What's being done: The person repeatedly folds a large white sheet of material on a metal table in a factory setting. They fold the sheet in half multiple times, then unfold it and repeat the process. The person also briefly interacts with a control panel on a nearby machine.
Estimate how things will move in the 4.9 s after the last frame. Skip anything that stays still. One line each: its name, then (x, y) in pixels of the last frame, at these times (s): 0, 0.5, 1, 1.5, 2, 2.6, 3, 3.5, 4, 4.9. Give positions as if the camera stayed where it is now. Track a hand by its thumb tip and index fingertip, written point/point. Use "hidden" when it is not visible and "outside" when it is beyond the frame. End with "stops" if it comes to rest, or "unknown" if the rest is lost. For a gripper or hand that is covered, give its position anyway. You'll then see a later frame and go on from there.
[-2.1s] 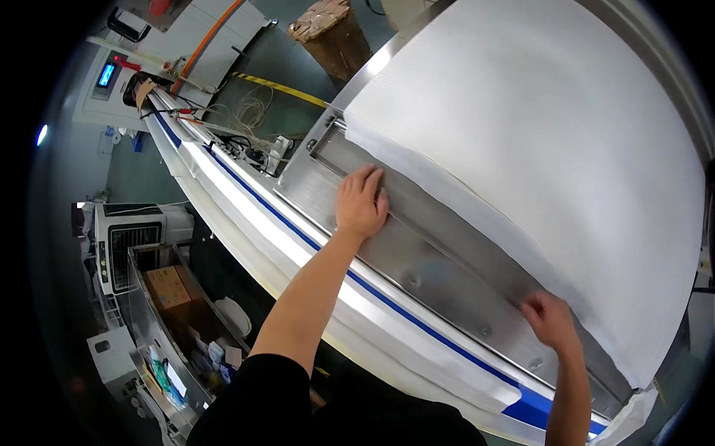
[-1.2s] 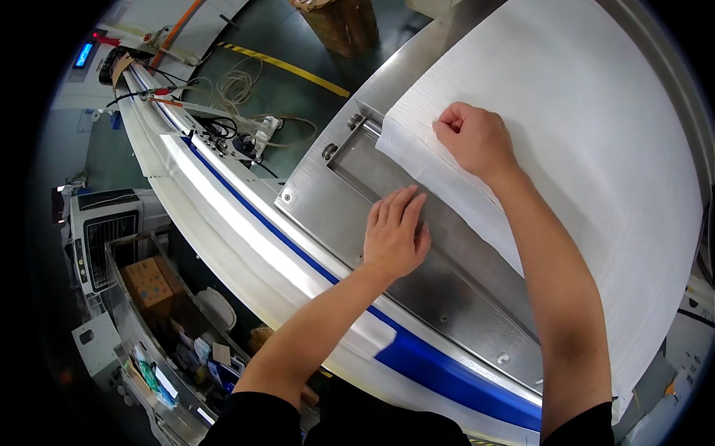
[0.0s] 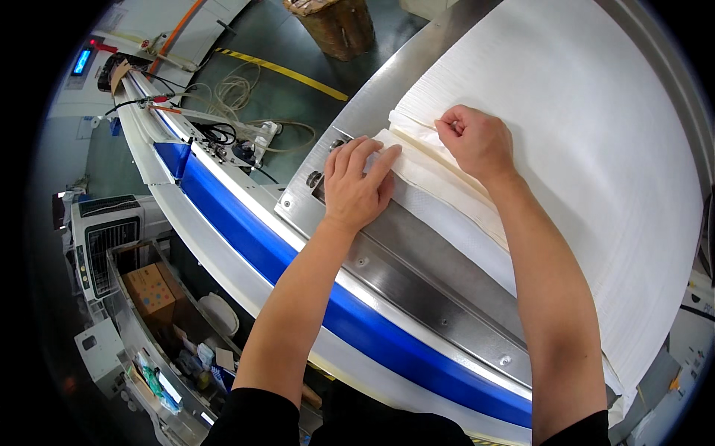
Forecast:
white pleated sheet section: (492, 217) (496, 251) (527, 298) (508, 311) (490, 274) (483, 276) (499, 301) (464, 382) (432, 386) (444, 378)
left hand: (384, 173)/(393, 154) (366, 167)/(393, 145) (326, 129)/(335, 120) (257, 118)/(273, 104) (357, 156)/(358, 154) (356, 156)/(364, 148) (343, 139)/(363, 133) (244, 236)/(257, 231) (253, 277)/(251, 273) (314, 214)/(309, 202)
right hand: (445, 123)/(450, 129) (548, 278)/(550, 279) (616, 368)/(606, 375) (608, 384)/(609, 379) (610, 396)/(614, 389) (611, 398)/(614, 394) (619, 408)/(622, 400) (595, 440)/(596, 435) (569, 443)/(568, 444) (549, 432)/(551, 426)

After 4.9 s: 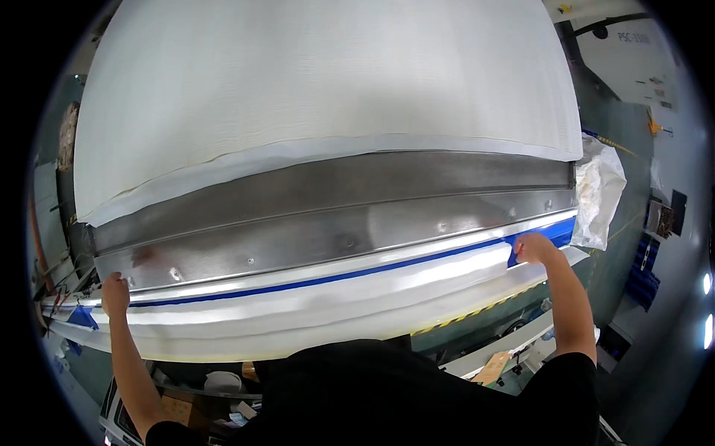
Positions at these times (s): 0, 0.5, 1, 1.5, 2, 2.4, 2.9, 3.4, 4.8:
white pleated sheet section: (341, 145) (341, 145) (341, 145) (341, 145) (257, 134) (254, 133) (252, 135) (253, 133) (251, 145)
left hand: (119, 279)/(117, 274) (132, 233)/(121, 225) (142, 232)/(129, 222) (142, 233)/(129, 221) (101, 217)/(85, 204) (103, 215)/(91, 202) (109, 225)/(96, 211) (106, 216)/(91, 201) (107, 228)/(97, 217)
right hand: (519, 261)/(517, 253) (452, 240)/(453, 236) (120, 200)/(127, 196) (97, 184)/(102, 179) (98, 178)/(101, 175) (98, 176)/(102, 172) (98, 176)/(102, 172) (98, 177)/(102, 172) (93, 185)/(97, 181)

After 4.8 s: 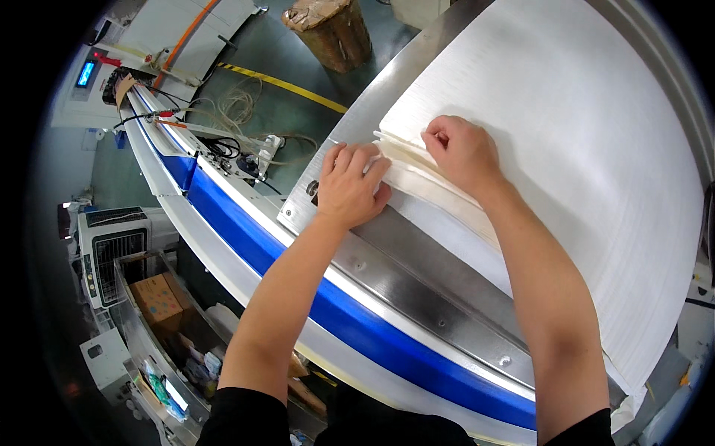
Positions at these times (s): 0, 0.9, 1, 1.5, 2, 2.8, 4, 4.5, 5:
white pleated sheet section: (483, 223) (550, 318) (550, 324) (537, 333) (540, 341) (441, 391) (432, 371) stops
left hand: (380, 184)/(388, 163) (323, 138)/(328, 134) (318, 135)/(320, 132) (287, 134)/(294, 129) (287, 133)/(308, 123) (253, 283)/(252, 278) (314, 222)/(314, 208) (397, 220)/(398, 201) (401, 224)/(403, 202)
right hand: (429, 138)/(432, 139) (623, 364)/(614, 371) (624, 370)/(616, 377) (617, 392)/(619, 387) (634, 416)/(639, 407) (578, 443)/(577, 444) (554, 425)/(559, 422) (538, 332)/(539, 329) (424, 139)/(426, 141)

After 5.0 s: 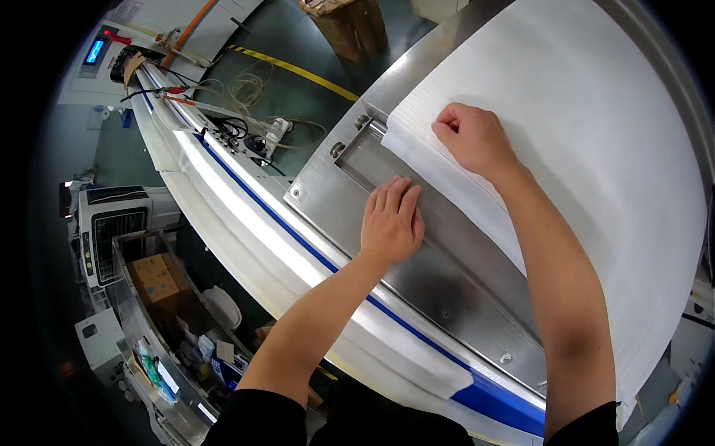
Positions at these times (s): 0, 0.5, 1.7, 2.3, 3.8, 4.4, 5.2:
white pleated sheet section: (505, 217) (497, 208) (494, 199) (490, 208) (569, 341) (580, 352) (477, 402)
left hand: (414, 210)/(417, 188) (404, 182)/(409, 152) (400, 156)/(416, 129) (389, 166)/(404, 145) (306, 111)/(312, 109) (322, 109)/(338, 106) (265, 263)/(263, 259)
right hand: (444, 126)/(445, 128) (446, 123)/(450, 125) (449, 118)/(453, 122) (447, 120)/(451, 123) (613, 403)/(614, 398) (622, 421)/(626, 413) outside

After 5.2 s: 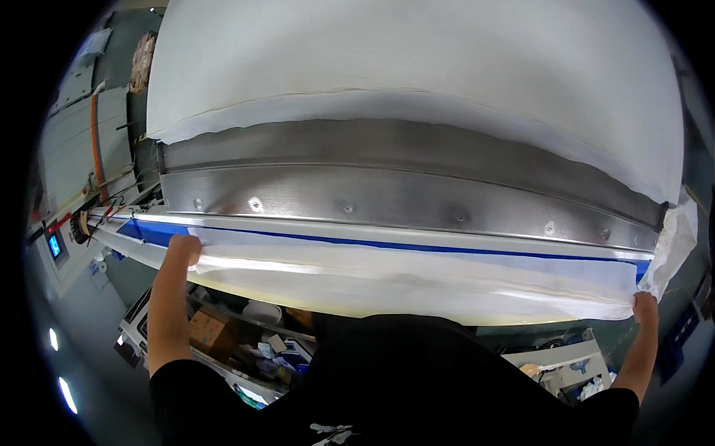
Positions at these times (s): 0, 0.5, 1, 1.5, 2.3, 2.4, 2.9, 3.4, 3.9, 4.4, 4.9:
white pleated sheet section: (413, 277) (379, 268) (415, 259) (146, 244) (146, 244) (146, 244) (146, 244) (146, 244) hidden hidden hidden
white pleated sheet section: hidden hidden (404, 83) (404, 83) (404, 83) (404, 83) (385, 81) stops
left hand: (192, 256)/(194, 254) (169, 232)/(166, 230) (193, 204)/(193, 200) (207, 163)/(196, 153) (215, 153)/(205, 139) (216, 153)/(205, 140) (173, 139)/(155, 126) (176, 139)/(163, 122) (178, 139)/(166, 123) (182, 146)/(168, 132) (182, 143)/(169, 130)
right hand: (638, 301)/(636, 300) (630, 309)/(631, 309) (597, 284)/(595, 276) (559, 248)/(560, 245) (173, 103)/(179, 100) (174, 102)/(181, 98) (177, 99)/(180, 96) (177, 95)/(181, 92) stops

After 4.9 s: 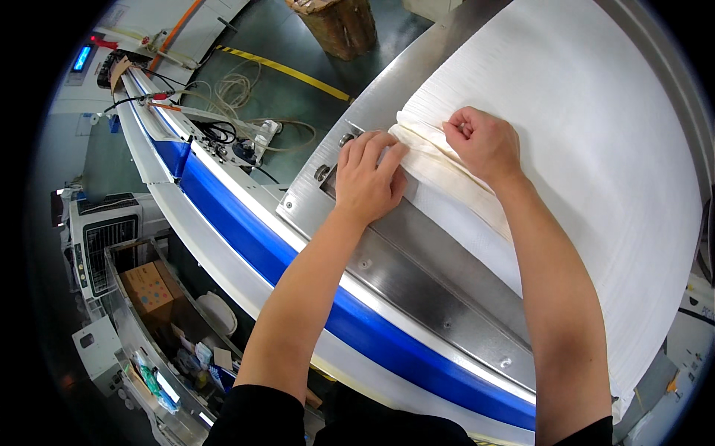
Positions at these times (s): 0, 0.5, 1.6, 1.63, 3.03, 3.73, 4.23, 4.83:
white pleated sheet section: (495, 214) (478, 227) (474, 264) (478, 263) (481, 223) (487, 214) (479, 270) (484, 288)
left hand: (392, 171)/(405, 148) (381, 184)/(395, 164) (364, 165)/(386, 153) (356, 163)/(376, 153) (396, 187)/(417, 166) (394, 194)/(422, 172) (368, 192)/(387, 172) (321, 132)/(326, 127)
right hand: (451, 126)/(457, 131) (451, 161)/(455, 159) (584, 321)/(575, 333) (590, 330)/(581, 342) (552, 267)/(555, 257) (467, 165)/(467, 164) (490, 252)/(498, 246) (613, 376)/(603, 381)

